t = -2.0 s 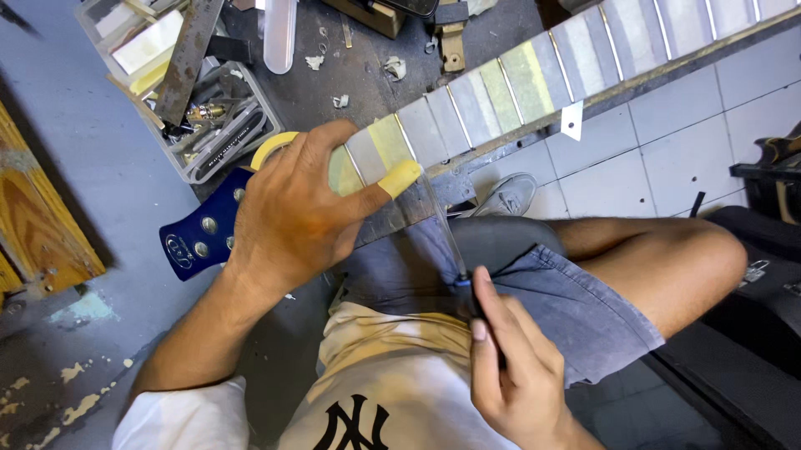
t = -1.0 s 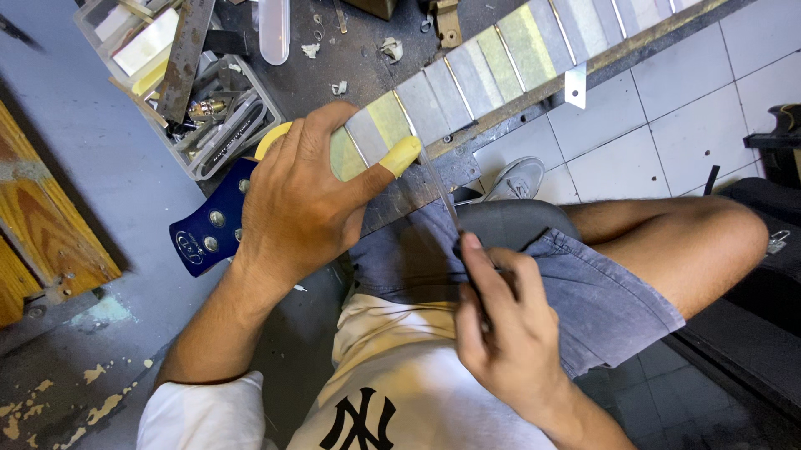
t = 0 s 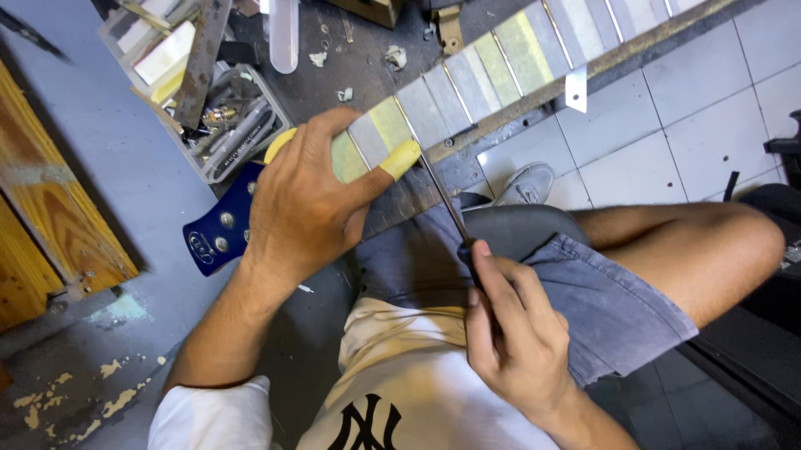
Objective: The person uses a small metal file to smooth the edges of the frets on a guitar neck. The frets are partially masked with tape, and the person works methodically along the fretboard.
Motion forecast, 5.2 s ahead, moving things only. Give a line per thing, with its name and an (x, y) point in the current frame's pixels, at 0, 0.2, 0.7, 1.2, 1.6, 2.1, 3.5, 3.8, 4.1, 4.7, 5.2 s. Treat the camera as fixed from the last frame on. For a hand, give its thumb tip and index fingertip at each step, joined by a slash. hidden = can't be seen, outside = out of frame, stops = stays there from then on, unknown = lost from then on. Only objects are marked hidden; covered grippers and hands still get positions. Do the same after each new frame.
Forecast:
small metal file with black and blue handle: (466, 240) (432, 183) (474, 224) (437, 183) (443, 196) (468, 241) (450, 175) (468, 198) (461, 218) (466, 231) (430, 170)
left hand: (354, 180)/(401, 155) (360, 173)/(384, 167) (362, 172)/(405, 158) (357, 180)/(406, 156) (349, 183)/(405, 152) (358, 171)/(407, 153) (378, 169)/(392, 165) (400, 176)/(383, 144) (381, 181)/(380, 190) (354, 173)/(398, 157) (358, 176)/(393, 158)
right hand: (480, 291)/(481, 251) (448, 239)/(447, 186) (502, 279)/(506, 232) (450, 238)/(444, 188) (461, 249)/(453, 199) (483, 292)/(479, 253) (479, 224)/(475, 172) (496, 249)/(493, 196) (485, 273)/(486, 224) (481, 285)/(480, 231) (449, 230)/(444, 172)

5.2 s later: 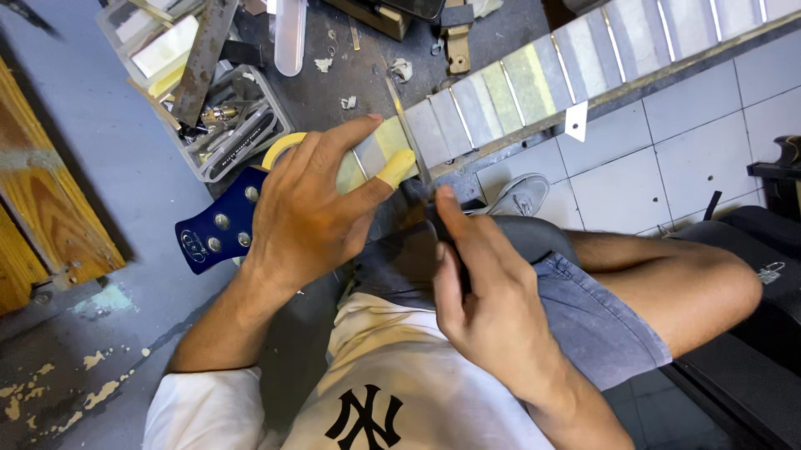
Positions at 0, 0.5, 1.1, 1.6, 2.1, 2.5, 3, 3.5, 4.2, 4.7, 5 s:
small metal file with black and blue handle: (429, 189) (440, 182) (439, 201) (457, 254) (456, 247) (458, 252) (449, 194) (431, 189) (436, 206) (459, 255) (452, 209)
left hand: (357, 186)/(393, 172) (369, 177)/(382, 182) (364, 179)/(389, 174) (362, 177)/(381, 183) (372, 179)/(375, 187) (376, 176)/(381, 178) (387, 178)/(378, 182) (382, 174)/(379, 176) (371, 171)/(397, 174) (358, 185)/(394, 181) (362, 179)/(398, 180)
right hand: (445, 248)/(443, 192) (460, 240)/(458, 185) (450, 263)/(453, 207) (473, 314)/(477, 261) (468, 308)/(468, 252) (472, 314)/(470, 260) (473, 256)/(471, 191) (448, 250)/(446, 192) (451, 258)/(449, 204) (469, 313)/(471, 267) (466, 268)/(468, 209)

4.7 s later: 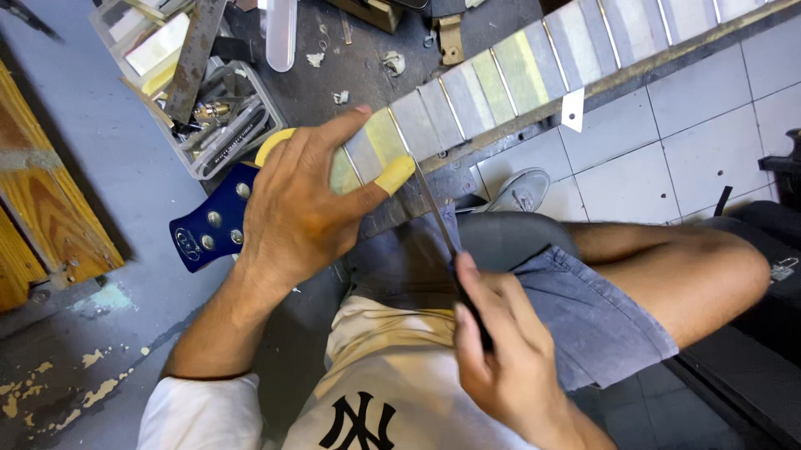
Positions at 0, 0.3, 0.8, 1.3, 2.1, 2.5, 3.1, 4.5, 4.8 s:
small metal file with black and blue handle: (452, 251) (443, 203) (425, 193) (446, 190) (437, 211) (431, 192) (439, 218) (423, 187) (439, 234)
left hand: (351, 182)/(386, 177) (353, 175)/(389, 175) (345, 181)/(402, 158) (357, 174)/(365, 187) (352, 171)/(394, 157) (354, 170)/(394, 156) (354, 180)/(396, 154) (356, 162)/(388, 157) (358, 170)/(390, 163)
right hand: (463, 310)/(465, 263) (459, 263)/(459, 203) (437, 254)/(436, 202) (453, 251)/(460, 196) (444, 275)/(442, 221) (435, 265)/(440, 200) (452, 283)/(457, 224) (423, 258)/(434, 189) (448, 294)/(449, 242)

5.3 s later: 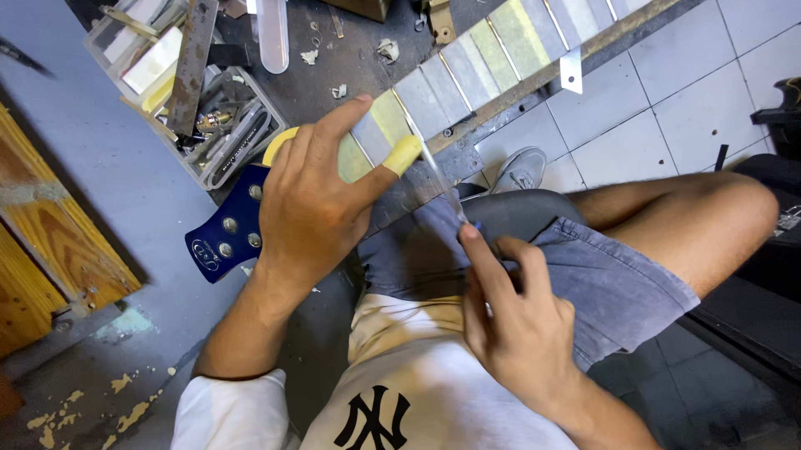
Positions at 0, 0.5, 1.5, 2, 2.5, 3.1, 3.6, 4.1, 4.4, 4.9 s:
small metal file with black and blue handle: (462, 220) (467, 229) (470, 228) (468, 222) (468, 229) (430, 164) (450, 199) (430, 164) (465, 192) (442, 165)
left hand: (362, 164)/(402, 152) (363, 167)/(407, 149) (367, 158)/(409, 142) (364, 159)/(404, 150) (368, 157)/(407, 147) (372, 155)/(395, 149) (353, 158)/(407, 135) (364, 156)/(400, 144) (358, 161)/(396, 163) (360, 164)/(398, 157)
right hand: (480, 277)/(472, 232) (480, 290)/(478, 243) (481, 276)/(486, 229) (481, 274)/(482, 228) (477, 280)/(483, 231) (438, 231)/(443, 157) (470, 268)/(465, 207) (455, 246)/(437, 177) (491, 246)/(490, 191) (467, 216)/(459, 162)

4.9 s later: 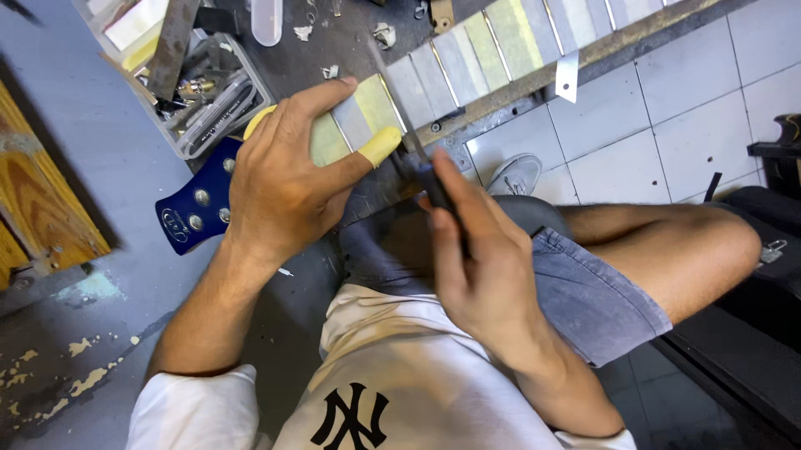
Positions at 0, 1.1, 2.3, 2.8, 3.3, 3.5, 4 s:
small metal file with black and blue handle: (422, 159) (437, 166) (441, 210) (425, 179) (445, 228) (422, 169) (442, 221)
left hand: (340, 148)/(380, 145) (354, 139)/(386, 139) (377, 141)/(376, 128) (383, 159)/(355, 95) (353, 140)/(389, 135) (359, 141)/(374, 154) (363, 146)/(359, 163)
right hand: (442, 214)/(439, 157) (457, 221)/(457, 168) (459, 270)/(459, 213) (434, 234)/(433, 179) (460, 282)/(463, 232) (439, 225)/(439, 164) (453, 278)/(465, 227)

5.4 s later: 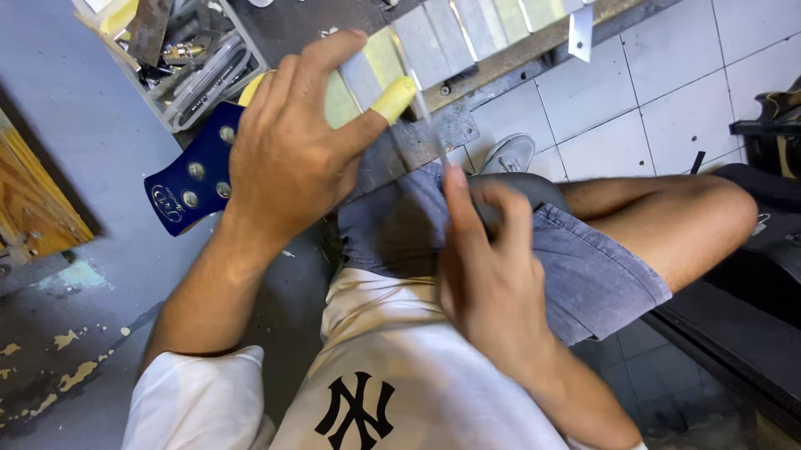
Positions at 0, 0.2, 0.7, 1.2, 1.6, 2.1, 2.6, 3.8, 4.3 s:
small metal file with black and blue handle: (447, 164) (436, 135) (426, 115) (554, 75) (526, 177) (533, 195) (507, 169) (513, 178) (561, 144)
left hand: (350, 108)/(387, 102) (355, 97)/(387, 92) (360, 112)/(390, 95) (383, 112)/(355, 112) (373, 111)/(376, 117) (388, 108)/(361, 101) (394, 81)/(448, 90) (408, 73)/(449, 65) (407, 89)/(432, 85)
right hand: (457, 251)/(457, 173) (446, 229)/(444, 148) (443, 218)/(435, 124) (541, 154)/(588, 78) (544, 236)/(560, 179) (549, 258)/(559, 196) (529, 228)/(522, 176) (520, 238)/(511, 186) (574, 202)/(597, 139)

